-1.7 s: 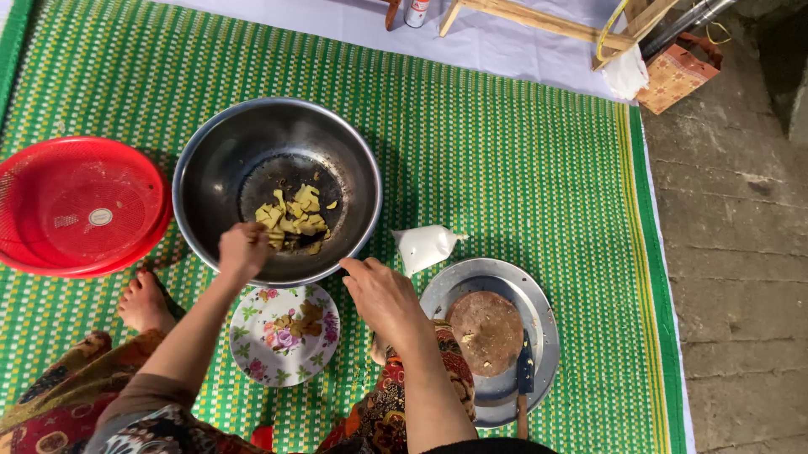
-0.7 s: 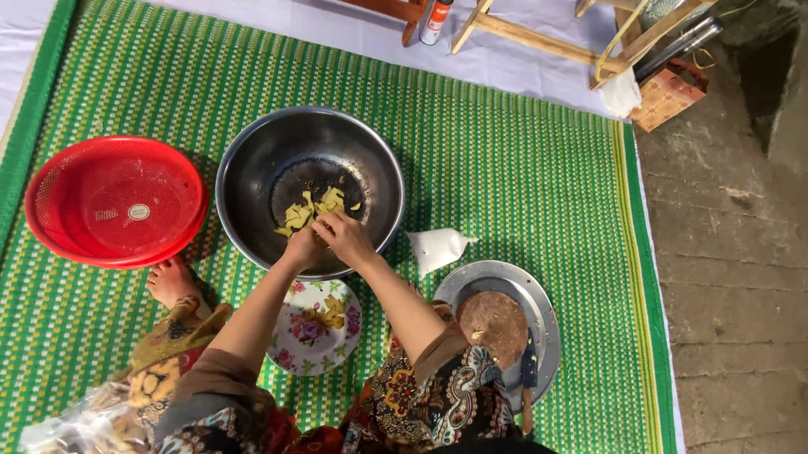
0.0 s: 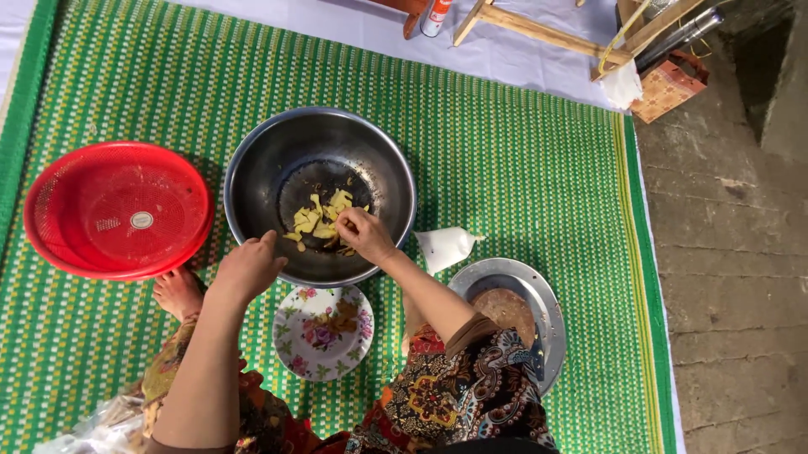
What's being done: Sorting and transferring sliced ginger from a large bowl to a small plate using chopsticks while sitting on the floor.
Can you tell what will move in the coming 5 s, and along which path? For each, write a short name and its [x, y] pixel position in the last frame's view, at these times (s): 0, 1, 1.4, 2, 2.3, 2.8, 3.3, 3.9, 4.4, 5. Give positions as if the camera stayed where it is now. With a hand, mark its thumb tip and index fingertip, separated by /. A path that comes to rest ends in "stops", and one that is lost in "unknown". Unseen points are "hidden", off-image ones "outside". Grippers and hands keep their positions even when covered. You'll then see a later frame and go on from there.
wooden chopsticks: [346, 224] [356, 210] [345, 222] [341, 213] [337, 219] [338, 221] [332, 222] [334, 216] [322, 235] [351, 210]
left hand: [280, 263]/[270, 237] [341, 308]/[344, 311] [343, 309]/[346, 308] [346, 312]/[349, 312] [347, 311]/[349, 310] [349, 313]/[349, 310] [350, 312]/[351, 310] [356, 324]/[348, 313] stops
right hand: [336, 220]/[341, 221] [356, 216]/[354, 212] [340, 221]/[335, 220] [346, 213]/[344, 210] [341, 223]/[339, 224] [339, 226]/[339, 225] [331, 223]/[331, 222] [329, 217]/[330, 219] [319, 237]/[324, 241] [340, 205]/[346, 217]

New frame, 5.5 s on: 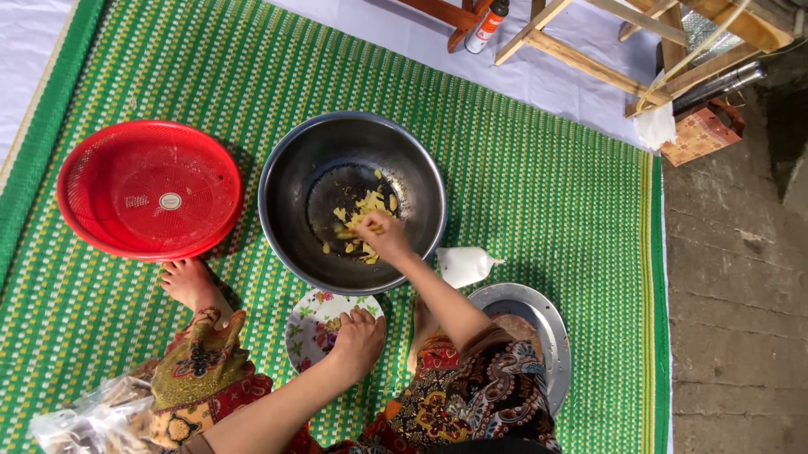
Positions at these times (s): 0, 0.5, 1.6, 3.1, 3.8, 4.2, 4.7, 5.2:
wooden chopsticks: [367, 223] [392, 212] [412, 206] [386, 254] [394, 257] [353, 259] [398, 247] [357, 271]
left hand: [371, 339]/[366, 319] [371, 341]/[368, 318] [375, 340]/[373, 319] [369, 344]/[358, 333] stops
right hand: [359, 224]/[367, 232] [386, 204]/[385, 212] [416, 206]/[416, 209] [392, 257]/[391, 250] [400, 263]/[399, 256] [364, 270]/[362, 262] [398, 257]/[401, 247] [364, 281]/[361, 271]

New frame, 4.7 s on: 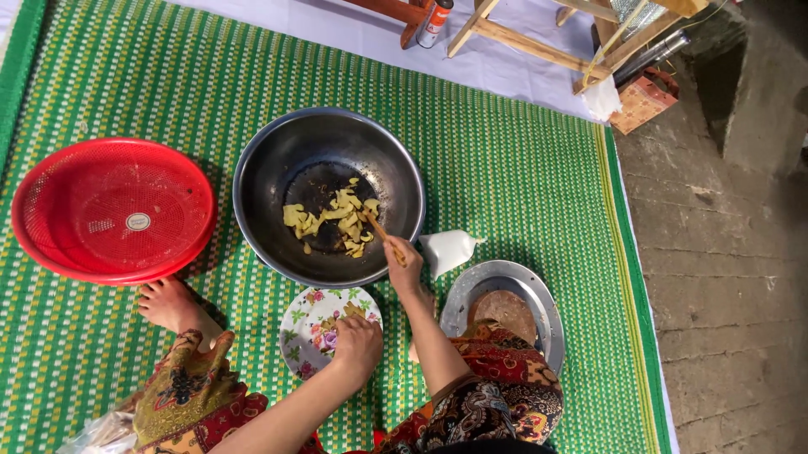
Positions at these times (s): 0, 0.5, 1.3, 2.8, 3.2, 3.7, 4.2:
wooden chopsticks: [384, 236] [346, 266] [343, 260] [380, 247] [382, 243] [388, 242] [326, 222]
right hand: [386, 247]/[388, 236] [354, 274]/[350, 266] [348, 268]/[343, 258] [382, 252]/[380, 245] [389, 253]/[391, 244] [399, 248]/[399, 239] [332, 227]/[328, 219]

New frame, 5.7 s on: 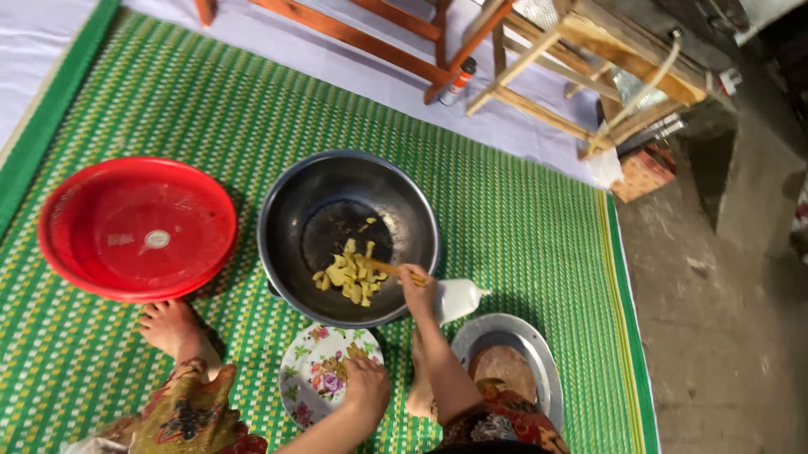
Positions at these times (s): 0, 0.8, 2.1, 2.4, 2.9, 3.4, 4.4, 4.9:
wooden chopsticks: [388, 269] [396, 280] [407, 282] [415, 286] [395, 295] [385, 294] [356, 287] [335, 286]
left hand: [377, 378]/[365, 368] [379, 382]/[365, 363] [372, 379]/[361, 368] [370, 377]/[361, 370] [375, 375]/[362, 368] [372, 368]/[361, 364] [343, 319]/[339, 290] [333, 287]/[339, 282]
right hand: [402, 269]/[400, 267] [408, 287]/[406, 279] [412, 287]/[412, 280] [412, 289]/[413, 284] [395, 296]/[392, 289] [392, 300]/[392, 291] [364, 285]/[366, 279] [331, 316]/[344, 282]

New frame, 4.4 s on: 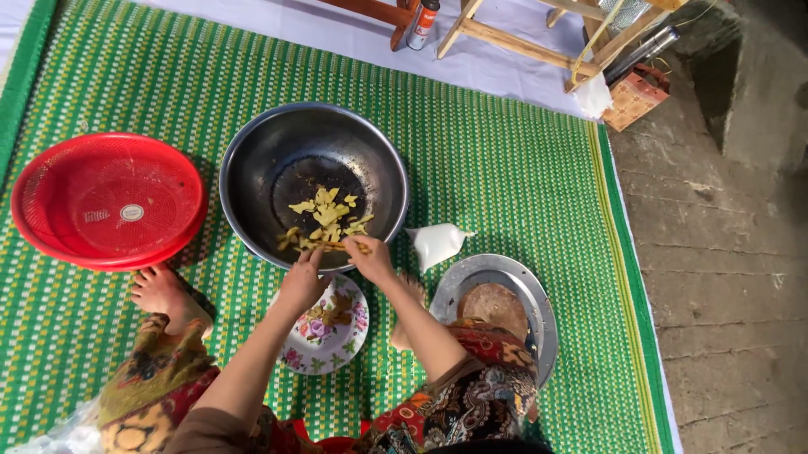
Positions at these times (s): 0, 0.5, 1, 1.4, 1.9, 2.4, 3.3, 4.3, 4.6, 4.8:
wooden chopsticks: [336, 246] [312, 246] [282, 245] [288, 235] [296, 233] [279, 226] [300, 229] [280, 202] [292, 208] [296, 213]
left hand: [328, 279]/[320, 251] [313, 248]/[319, 243] [290, 241]/[289, 235] [299, 228]/[296, 230] [304, 226]/[304, 224] [290, 218]/[289, 209] [313, 222]/[313, 213] [286, 192]/[286, 183] [299, 199]/[300, 188] [312, 210]/[316, 203]
right hand: [343, 243]/[345, 238] [305, 273]/[318, 240] [384, 264]/[387, 242] [391, 262]/[395, 243] [390, 266]/[390, 247] stops

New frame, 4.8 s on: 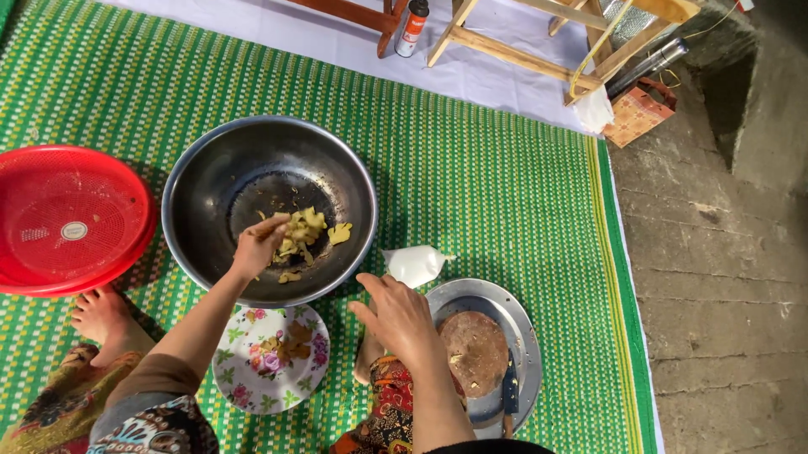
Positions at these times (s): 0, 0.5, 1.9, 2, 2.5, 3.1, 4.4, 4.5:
wooden chopsticks: [268, 230] [260, 233] [266, 223] [272, 229] [260, 243] [237, 242] [263, 241] [253, 239]
left hand: [285, 227]/[290, 219] [268, 226]/[273, 221] [281, 210]/[285, 204] [284, 220]/[286, 213] [269, 234]/[274, 229] [250, 239]/[254, 230] [276, 246]/[283, 239] [264, 237]/[271, 229]

